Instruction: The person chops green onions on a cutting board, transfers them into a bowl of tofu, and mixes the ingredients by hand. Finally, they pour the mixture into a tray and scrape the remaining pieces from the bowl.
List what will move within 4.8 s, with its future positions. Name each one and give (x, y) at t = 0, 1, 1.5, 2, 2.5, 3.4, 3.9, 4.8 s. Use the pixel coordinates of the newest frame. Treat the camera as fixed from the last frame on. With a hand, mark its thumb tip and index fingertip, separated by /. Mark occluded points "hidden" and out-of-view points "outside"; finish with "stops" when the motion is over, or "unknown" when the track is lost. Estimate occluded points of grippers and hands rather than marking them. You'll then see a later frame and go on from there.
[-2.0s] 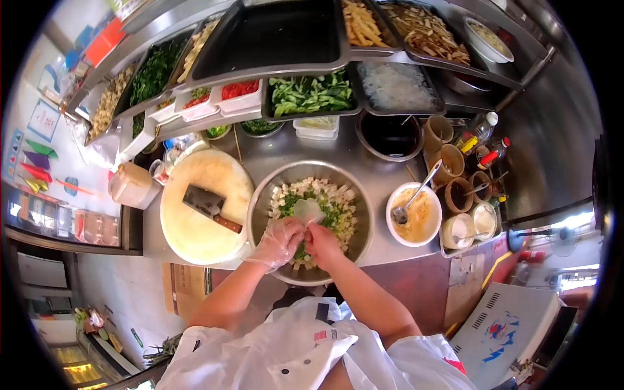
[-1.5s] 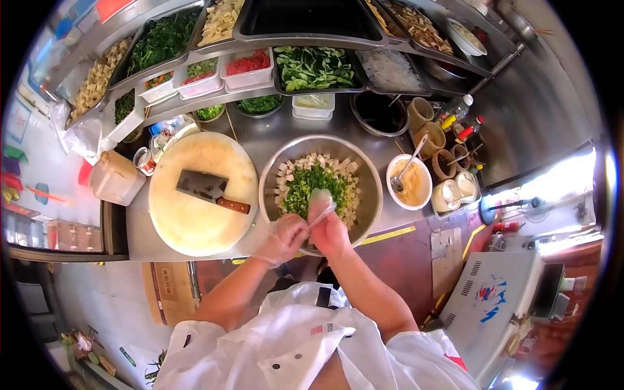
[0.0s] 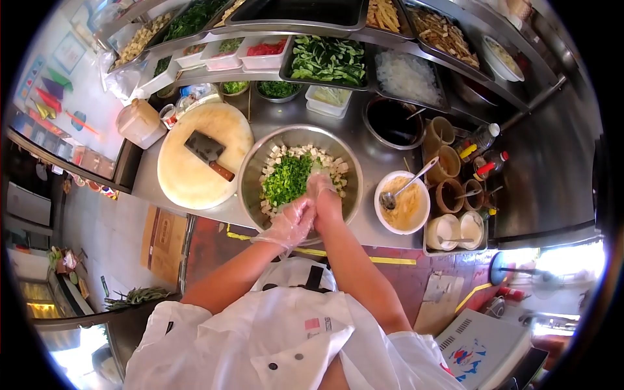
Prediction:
left hand: (311, 211)/(313, 210) (302, 216)/(302, 216) (303, 217)/(302, 218) (269, 188)/(270, 183) (243, 164)/(244, 165) (255, 187)/(252, 184) (258, 194)/(256, 189) (232, 182)/(233, 181)
right hand: (327, 173)/(314, 172) (313, 167)/(291, 168) (312, 163)/(281, 166) (320, 170)/(280, 180) (323, 168)/(280, 175) (313, 160)/(277, 168) (304, 160)/(269, 168) (283, 161)/(252, 162)

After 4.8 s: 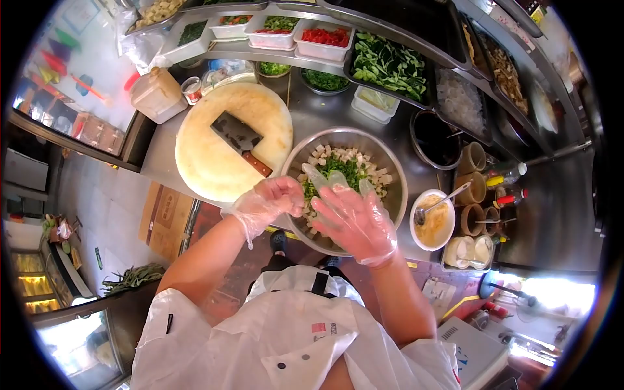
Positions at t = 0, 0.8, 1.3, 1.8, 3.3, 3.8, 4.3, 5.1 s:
left hand: (301, 199)/(301, 198) (312, 218)/(309, 211) (315, 217)/(314, 214) (318, 221)/(324, 211) (314, 208)/(313, 206) (294, 196)/(293, 194) (349, 233)/(350, 223) (353, 239)/(354, 236)
right hand: (374, 192)/(337, 186) (372, 182)/(332, 185) (378, 181)/(336, 183) (382, 180)/(342, 179) (369, 190)/(329, 193) (366, 196)/(329, 191) (376, 180)/(346, 170) (372, 181)/(346, 169)

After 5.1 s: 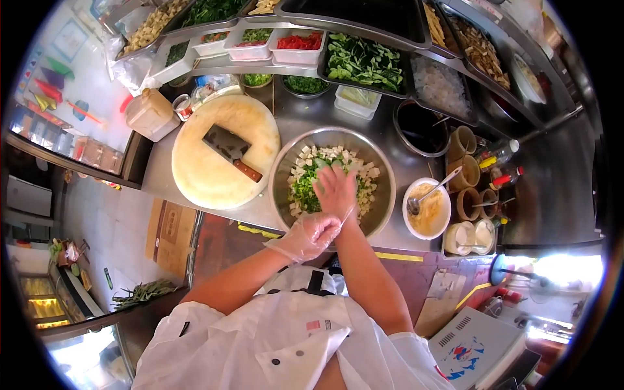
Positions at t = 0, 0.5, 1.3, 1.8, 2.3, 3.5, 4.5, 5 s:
left hand: (337, 230)/(338, 227) (336, 217)/(330, 211) (326, 203)/(323, 197) (319, 204)/(315, 205) (324, 204)/(322, 202) (332, 174)/(330, 171) (351, 208)/(357, 202) (336, 194)/(338, 183)
right hand: (354, 174)/(330, 166) (368, 167)/(343, 159) (364, 160)/(342, 153) (351, 157)/(332, 148) (349, 157)/(330, 149) (351, 153)/(331, 155) (395, 146)/(363, 131) (403, 141)/(373, 124)

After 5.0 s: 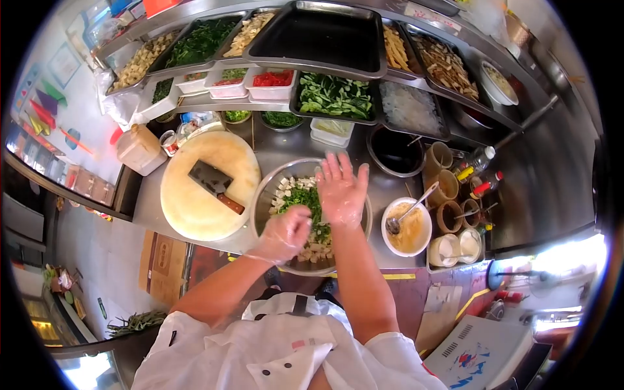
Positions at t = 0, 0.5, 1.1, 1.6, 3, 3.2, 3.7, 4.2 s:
left hand: (307, 221)/(307, 211) (225, 192)/(228, 190) (179, 120)/(183, 122) (183, 121)/(184, 123) (378, 265)/(378, 245) (374, 267)/(377, 252) (370, 274)/(374, 267) (261, 217)/(263, 211)
right hand: (368, 166)/(339, 153) (359, 181)/(334, 171) (305, 185)/(288, 176) (290, 178)/(274, 170) (424, 286)/(367, 258) (412, 274)/(390, 270) (420, 289)/(381, 275) (360, 243)/(352, 233)

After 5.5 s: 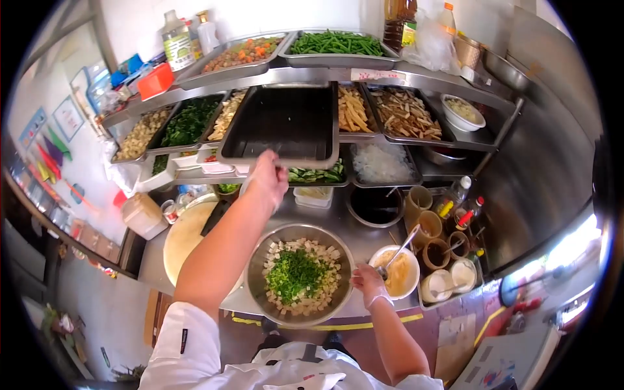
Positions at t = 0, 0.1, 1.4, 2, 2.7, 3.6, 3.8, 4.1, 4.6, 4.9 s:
large steel mixing bowl: (299, 275) (299, 275) (300, 274) (304, 282) (314, 277) (313, 284) (311, 293) (309, 303) (310, 296) (308, 287)
empty dark rectangular metal tray: (284, 125) (273, 152) (206, 256) stops
left hand: (273, 153)/(275, 162) (255, 194)/(254, 203) (253, 240)/(252, 245) (241, 265)/(243, 269) (250, 262)/(252, 266) (250, 269)/(251, 270) (255, 263)/(257, 268) (253, 269)/(255, 273) (259, 266)/(261, 270) (263, 251)/(261, 249)
right hand: (361, 268)/(357, 265) (366, 266)/(363, 263) (354, 257)/(356, 257) (362, 257)/(362, 255) (370, 253)/(367, 253) (372, 264)/(373, 261) (366, 267)/(369, 266) (368, 273)/(369, 269) (366, 277)/(364, 276) (355, 303)/(354, 306)

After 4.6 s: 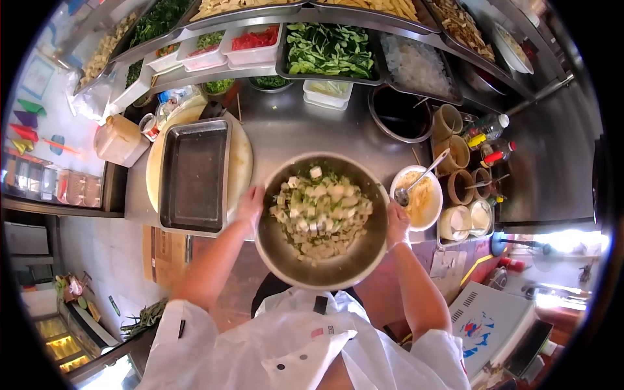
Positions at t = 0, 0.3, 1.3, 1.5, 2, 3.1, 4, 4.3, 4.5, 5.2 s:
large steel mixing bowl: (323, 220) (322, 210) (319, 211) (317, 214) (314, 224) (316, 189) (315, 195) (308, 196) (249, 195) (106, 165)
left hand: (261, 184)/(263, 188) (267, 166)/(263, 162) (260, 179)/(261, 177) (249, 191)/(253, 193) (248, 193)/(245, 194) (230, 179)/(233, 181) (255, 184)/(251, 184) (253, 217)/(250, 206) (187, 222)/(179, 204) (90, 191)/(89, 173)
right hand: (393, 204)/(388, 201) (381, 237)/(375, 238) (379, 177)/(384, 173) (380, 179)/(380, 177) (384, 186)/(383, 179) (398, 162)/(394, 151) (379, 170)/(376, 167) (374, 157)/(371, 163) (334, 143)/(321, 154) (181, 183)/(201, 161)

